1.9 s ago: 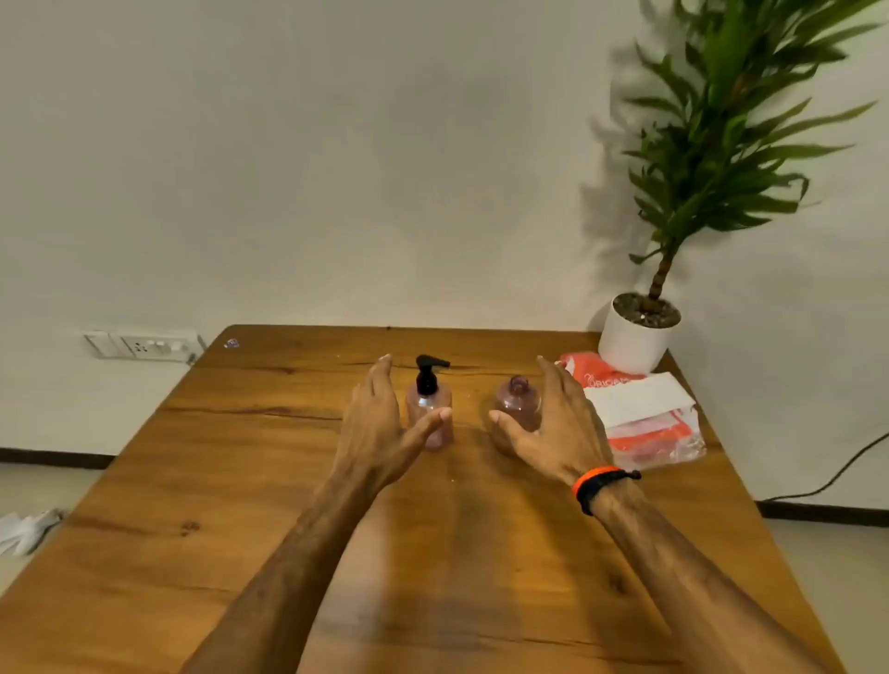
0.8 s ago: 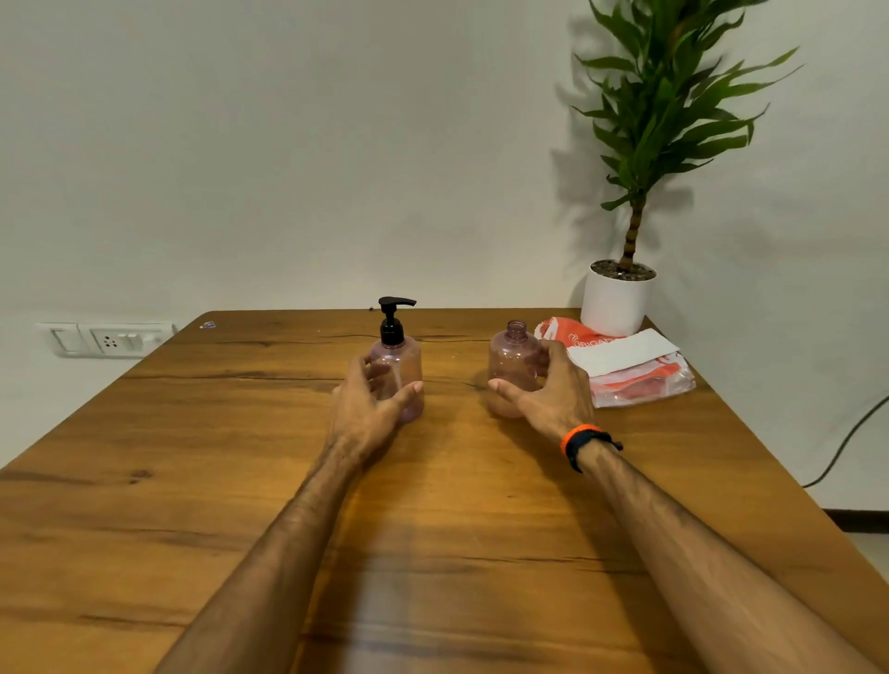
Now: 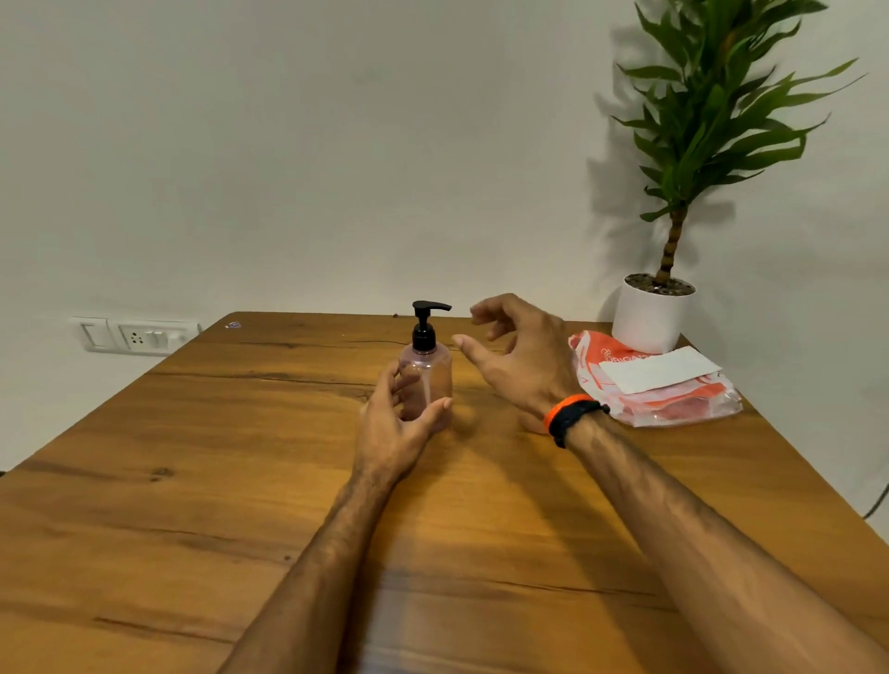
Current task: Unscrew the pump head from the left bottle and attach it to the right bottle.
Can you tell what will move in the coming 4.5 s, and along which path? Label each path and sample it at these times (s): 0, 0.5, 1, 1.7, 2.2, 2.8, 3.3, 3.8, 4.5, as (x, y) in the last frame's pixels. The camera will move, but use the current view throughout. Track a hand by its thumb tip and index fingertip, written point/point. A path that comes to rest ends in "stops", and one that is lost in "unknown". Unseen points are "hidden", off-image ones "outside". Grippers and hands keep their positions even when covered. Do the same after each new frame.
right hand: (455, 334)/(471, 310) (393, 336)/(424, 328) (395, 340)/(419, 326) (413, 346)/(413, 327) (407, 343)/(411, 323) (401, 345)/(416, 326) (403, 345)/(414, 327) (409, 343)/(411, 326) (396, 340)/(420, 321)

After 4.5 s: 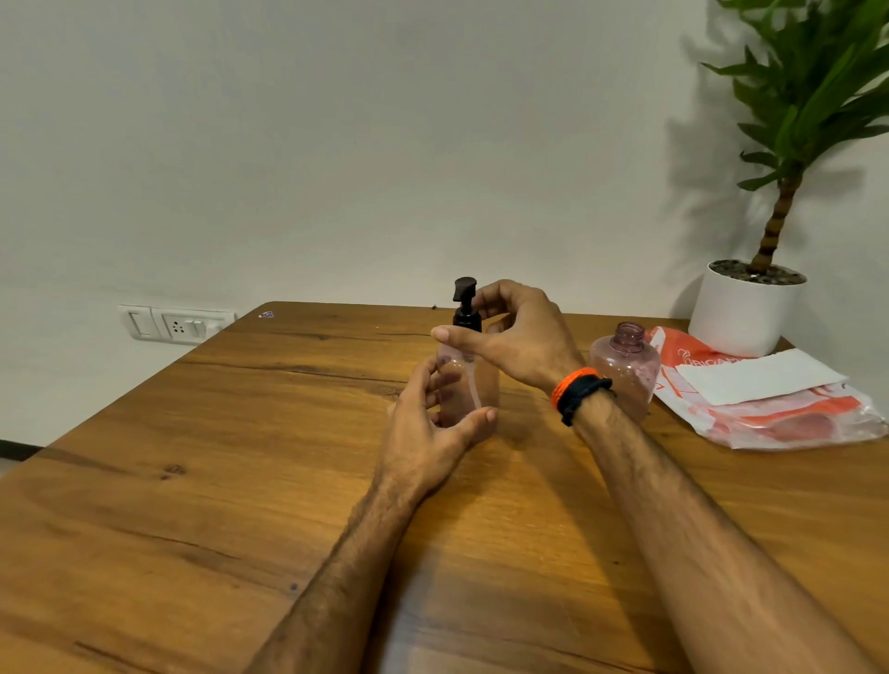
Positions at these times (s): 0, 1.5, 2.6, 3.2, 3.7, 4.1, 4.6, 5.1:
translucent purple bottle: (467, 388) (468, 380) (485, 383) stops
black pump head: (465, 303) (495, 248) (699, 162) (735, 191) (646, 274) (634, 302) (641, 305) (638, 309)
left hand: (496, 409)/(450, 347) (495, 411)/(446, 345) (571, 366)/(484, 283) (667, 422)/(590, 355) (665, 420)/(596, 358) (664, 420)/(597, 360) (659, 421)/(591, 359) (656, 420)/(590, 355)
right hand: (434, 327)/(464, 306) (474, 266)/(482, 246) (661, 175)/(684, 152) (701, 210)/(714, 187) (621, 297)/(630, 279) (610, 331)/(621, 306) (617, 336)/(629, 313) (613, 343)/(630, 314)

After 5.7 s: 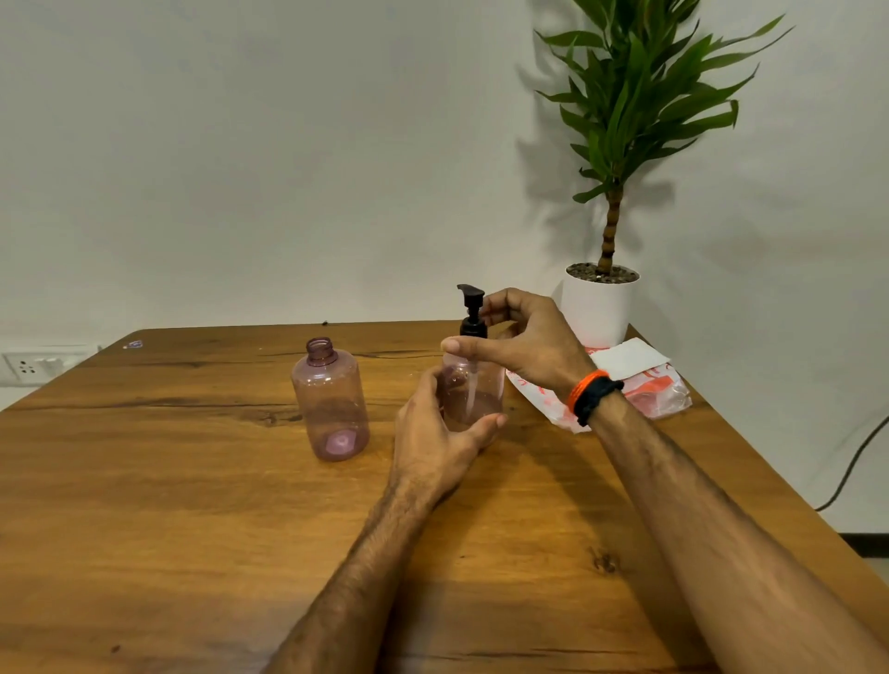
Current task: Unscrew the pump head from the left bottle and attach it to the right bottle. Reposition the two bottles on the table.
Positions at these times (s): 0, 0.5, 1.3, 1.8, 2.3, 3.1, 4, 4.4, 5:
translucent purple bottle: (471, 389) (471, 390) (470, 391) (470, 392) (469, 391) (470, 393) (473, 386) (464, 372) (460, 373)
left hand: (505, 416)/(452, 363) (506, 415)/(451, 363) (505, 417)/(450, 363) (506, 418)/(454, 363) (506, 417)/(454, 363) (504, 416)/(454, 364) (491, 432)/(440, 377) (473, 423)/(435, 362) (280, 484)/(256, 440)
right hand: (448, 340)/(468, 316) (449, 347)/(474, 317) (464, 354)/(465, 324) (465, 353)/(461, 325) (466, 348)/(458, 322) (450, 342)/(469, 318) (499, 422)/(493, 379) (484, 412)/(487, 366) (313, 437)/(370, 375)

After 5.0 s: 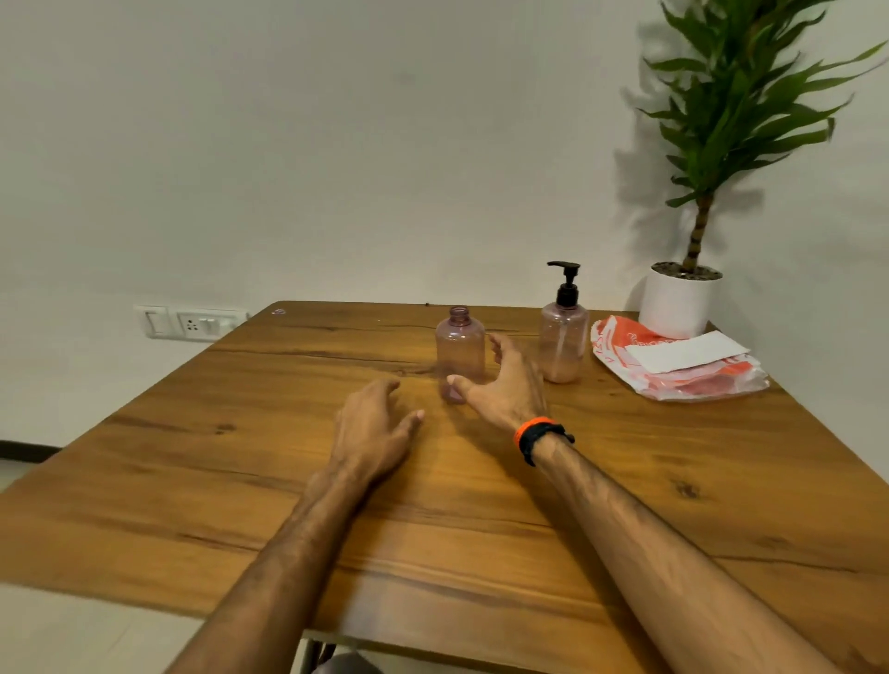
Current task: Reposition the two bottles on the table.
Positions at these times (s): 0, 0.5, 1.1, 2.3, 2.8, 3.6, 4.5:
translucent purple bottle: (460, 356) (457, 353) (648, 363) (801, 406) stops
translucent purple bottle: (563, 342) (563, 342) (563, 342) (563, 342) (563, 342) (550, 340) (604, 423)
black pump head: (567, 285) (567, 285) (567, 285) (567, 285) (567, 285) (561, 284) (596, 343)
left hand: (422, 410)/(399, 379) (408, 416)/(389, 398) (577, 424)/(550, 402) (653, 444)/(619, 419) (521, 404)/(496, 386) (477, 402)/(458, 384) (445, 424)/(425, 413)
right hand: (448, 377)/(486, 337) (431, 373)/(472, 344) (611, 384)/(659, 351) (807, 357)/outside (611, 354)/(638, 322) (529, 326)/(563, 255) (570, 397)/(589, 302)

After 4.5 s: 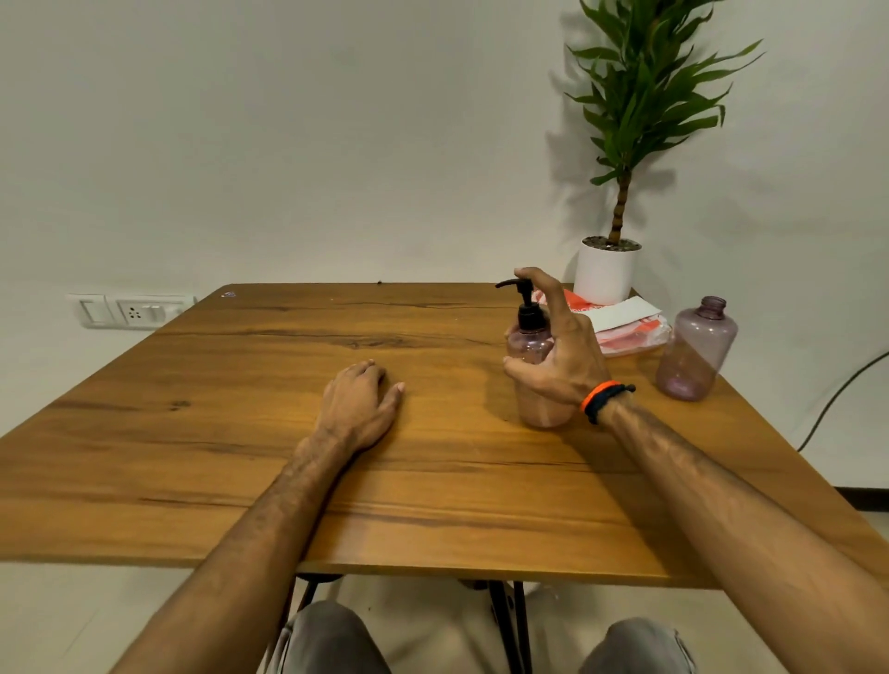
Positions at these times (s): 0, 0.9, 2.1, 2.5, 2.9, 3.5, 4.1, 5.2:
translucent purple bottle: (538, 375) (547, 379) (547, 387) (535, 386) (517, 376) (518, 369) (467, 308) (455, 307)
black pump head: (528, 304) (514, 316) (513, 328) (502, 323) (524, 307) (521, 303) (466, 256) (454, 255)
left hand: (400, 387)/(381, 380) (373, 392)/(356, 378) (374, 393)/(357, 379) (374, 393)/(356, 380) (374, 394)/(358, 379) (372, 391)/(355, 380) (374, 391)/(359, 378) (469, 340)/(457, 331)
right hand: (507, 352)/(519, 267) (505, 364)/(495, 292) (507, 378)/(489, 304) (493, 375)/(484, 284) (484, 352)/(529, 267) (492, 394)/(528, 350) (444, 328)/(481, 301) (576, 381)/(607, 406)

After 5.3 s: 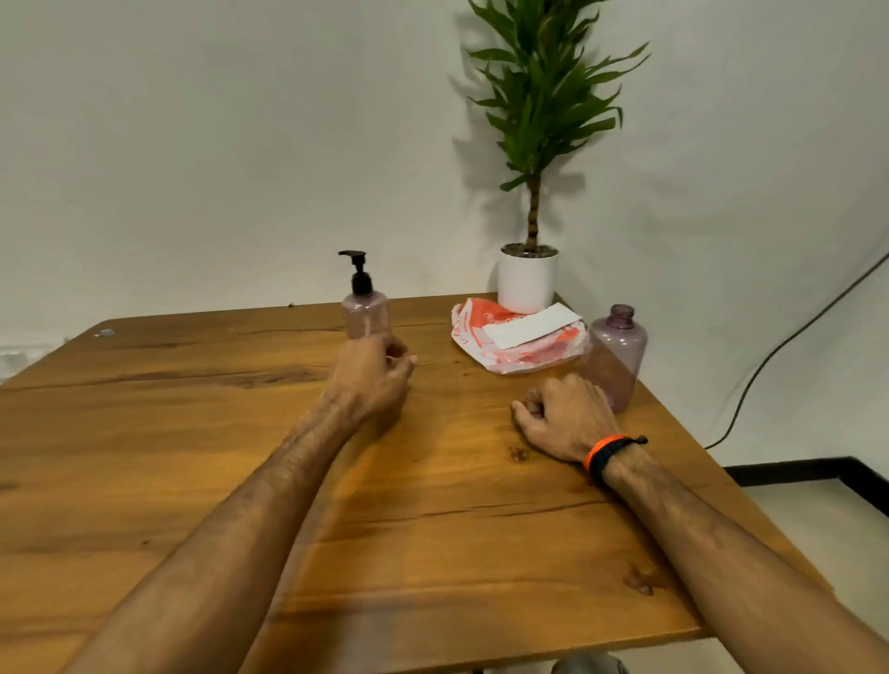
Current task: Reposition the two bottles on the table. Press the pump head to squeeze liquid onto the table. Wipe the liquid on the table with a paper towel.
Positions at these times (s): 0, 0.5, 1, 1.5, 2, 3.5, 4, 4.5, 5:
white paper towel: (531, 325) (531, 325) (531, 325) (546, 320) (548, 316) (472, 362) (390, 401) (390, 383) (351, 392)
left hand: (416, 355)/(405, 347) (506, 338)/(498, 327) (517, 337)/(516, 334) (508, 335)/(515, 335) (508, 331)/(513, 339) (439, 398)/(433, 392) (372, 395)/(322, 370) (281, 406)/(262, 383) (226, 453)/(224, 442)
right hand: (517, 402)/(550, 425) (521, 401)/(551, 419) (516, 395)/(540, 415) (514, 394)/(536, 412) (512, 396)/(536, 413) (472, 370)/(474, 363) (394, 390)/(398, 390) (394, 351)/(383, 347) (366, 398)/(362, 386)

